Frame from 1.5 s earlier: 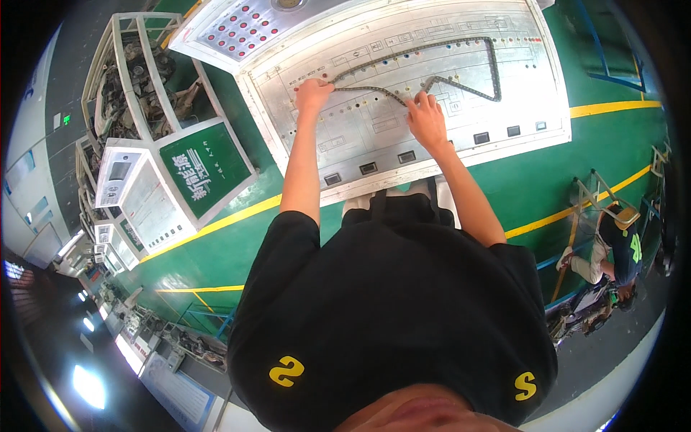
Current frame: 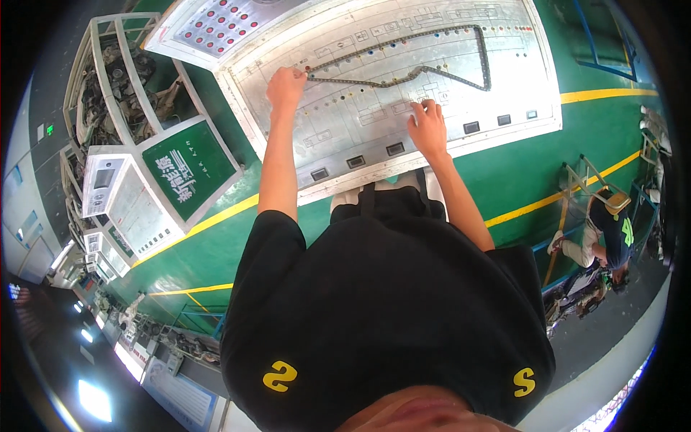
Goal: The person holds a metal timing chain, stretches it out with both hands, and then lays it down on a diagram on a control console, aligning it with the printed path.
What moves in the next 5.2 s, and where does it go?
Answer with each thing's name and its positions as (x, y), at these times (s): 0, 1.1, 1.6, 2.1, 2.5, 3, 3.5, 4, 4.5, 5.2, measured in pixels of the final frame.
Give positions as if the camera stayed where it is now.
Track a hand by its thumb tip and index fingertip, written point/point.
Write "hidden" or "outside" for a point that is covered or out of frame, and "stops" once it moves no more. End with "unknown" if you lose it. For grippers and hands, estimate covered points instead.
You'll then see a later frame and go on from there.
left hand: (306, 75)/(299, 76) (297, 94)/(293, 94) (314, 74)/(309, 73) (309, 69)/(304, 70) (309, 67)/(303, 70) (307, 68)/(301, 69) (304, 70)/(302, 70) (301, 73)/(298, 73) (301, 74)/(295, 73) (307, 78)/(300, 76)
right hand: (413, 118)/(412, 106) (330, 78)/(327, 71) (324, 69)/(324, 65) (323, 63)/(322, 59) (320, 61)/(321, 60) (316, 64)/(319, 61) (314, 63)/(317, 60) (315, 65)/(315, 63) (310, 66)/(310, 63) (309, 68)/(310, 63)

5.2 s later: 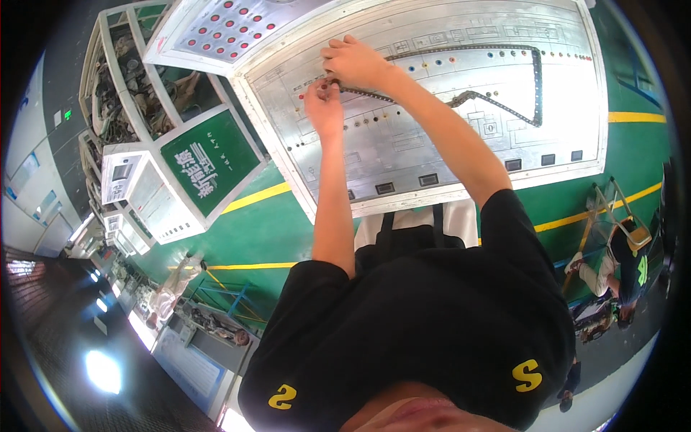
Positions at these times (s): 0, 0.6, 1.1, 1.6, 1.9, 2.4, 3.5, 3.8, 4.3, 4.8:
left hand: (335, 87)/(327, 84) (332, 79)/(326, 73) (361, 66)/(357, 58) (366, 61)/(360, 57) (362, 59)/(356, 56) (356, 64)/(349, 61) (370, 269)/(368, 271) (396, 284)/(395, 283) (390, 275)/(389, 272) (394, 267)/(393, 264)
right hand: (338, 77)/(339, 72) (438, 156)/(438, 148) (498, 194)/(501, 187) (500, 213)/(502, 206) (492, 220)/(494, 213) (484, 222)/(486, 215) (396, 98)/(395, 94) (404, 97)/(400, 93) (409, 101)/(406, 96) (495, 105)/(499, 97)

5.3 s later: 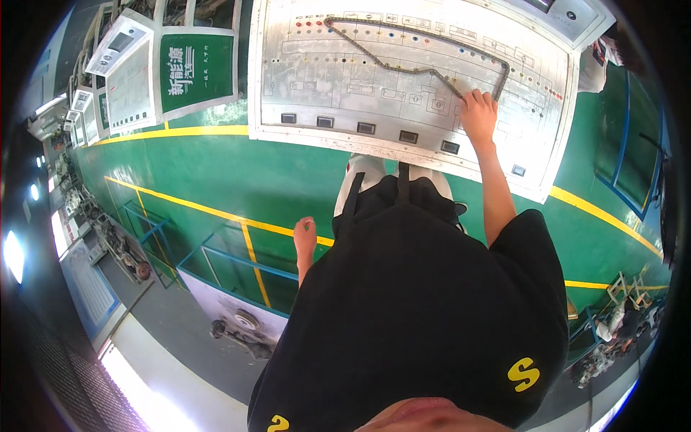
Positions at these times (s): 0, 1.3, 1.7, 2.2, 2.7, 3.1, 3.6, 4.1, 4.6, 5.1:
left hand: (310, 221)/(310, 218) (299, 228)/(303, 226) (303, 230)/(306, 229) (296, 223)/(299, 220) (301, 221)/(303, 219) (303, 230)/(306, 226) (312, 233)/(314, 230) (312, 233)/(314, 230) (313, 227)/(314, 226) (315, 228)/(316, 225)
right hand: (462, 102)/(465, 99) (480, 117)/(482, 114) (457, 97)/(458, 96) (473, 114)/(471, 110) (452, 95)/(458, 90) (464, 100)/(465, 100) (465, 100)/(467, 97) (472, 107)/(471, 105) (457, 93)/(460, 89) (477, 113)/(476, 111)

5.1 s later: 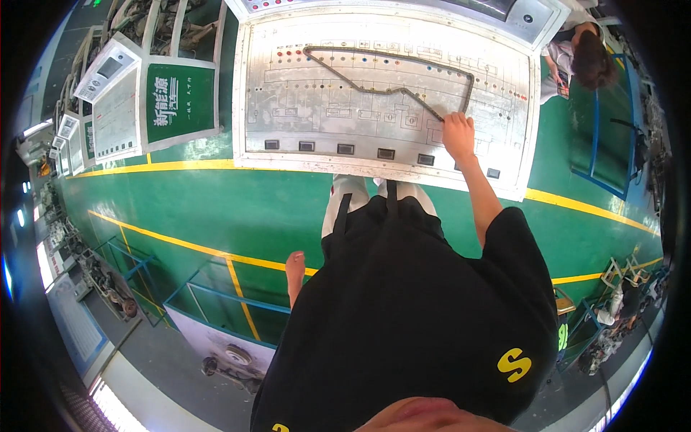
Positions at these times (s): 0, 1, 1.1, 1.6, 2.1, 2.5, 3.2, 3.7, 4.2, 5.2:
left hand: (301, 255)/(302, 252) (304, 254)/(305, 252) (303, 252)/(304, 251) (296, 249)/(296, 247) (297, 247)/(297, 242) (306, 246)/(303, 236) (290, 243)/(289, 234) (290, 245)/(288, 239) (291, 234)/(288, 228) (283, 211)/(281, 206)
right hand: (446, 124)/(445, 122) (439, 121)/(439, 117) (429, 111)/(429, 108) (443, 125)/(442, 122) (426, 112)/(427, 110) (438, 121)/(439, 118) (442, 131)/(443, 129) (426, 122)/(433, 121) (435, 129)/(438, 126) (437, 142)/(441, 137)

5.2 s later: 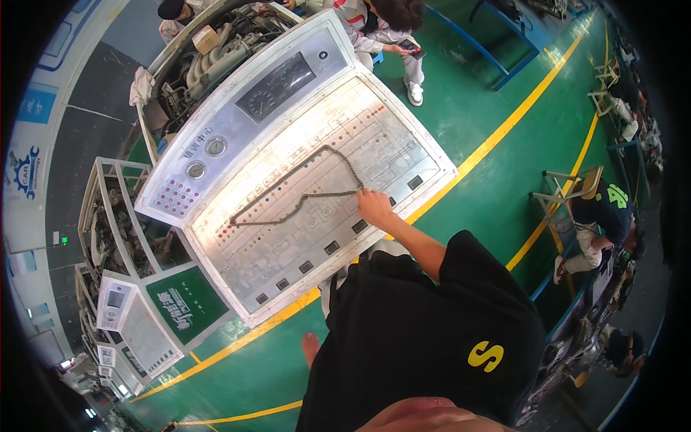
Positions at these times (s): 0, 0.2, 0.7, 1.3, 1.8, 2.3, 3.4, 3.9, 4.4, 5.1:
left hand: (313, 334)/(310, 332) (313, 334)/(310, 331) (315, 335)/(312, 332) (310, 334)/(301, 332) (308, 337)/(292, 335) (307, 337)/(289, 336) (308, 339)/(291, 339) (309, 339)/(290, 339) (311, 336)/(292, 337) (321, 342)/(303, 344)
right hand: (362, 204)/(362, 198) (362, 204)/(363, 198) (360, 205)/(360, 200) (354, 208)/(352, 187) (354, 210)/(353, 187) (354, 211)/(352, 189) (353, 213)/(349, 190) (352, 215)/(348, 192) (355, 212)/(350, 191) (328, 196)/(328, 192)

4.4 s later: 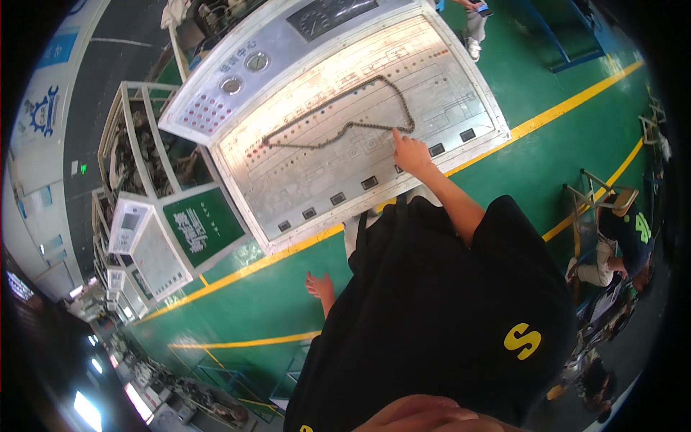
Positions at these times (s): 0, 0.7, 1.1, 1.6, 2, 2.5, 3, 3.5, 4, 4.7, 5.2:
left hand: (326, 274)/(307, 272) (335, 281)/(316, 281) (339, 281)/(320, 282) (342, 278)/(323, 278) (340, 278)/(322, 278) (336, 280)/(318, 279) (338, 278)/(321, 276) (341, 279)/(322, 279) (341, 282)/(322, 281) (351, 295)/(335, 296) (345, 290)/(327, 290)
right hand: (398, 152)/(396, 130) (372, 130)/(373, 126) (371, 126)/(370, 124) (388, 128)/(387, 126) (389, 132)/(388, 130) (368, 131)/(367, 127) (368, 131)/(367, 128) (375, 131)/(374, 129) (392, 89)/(399, 83) (394, 76)/(398, 73) (394, 74)/(400, 73)

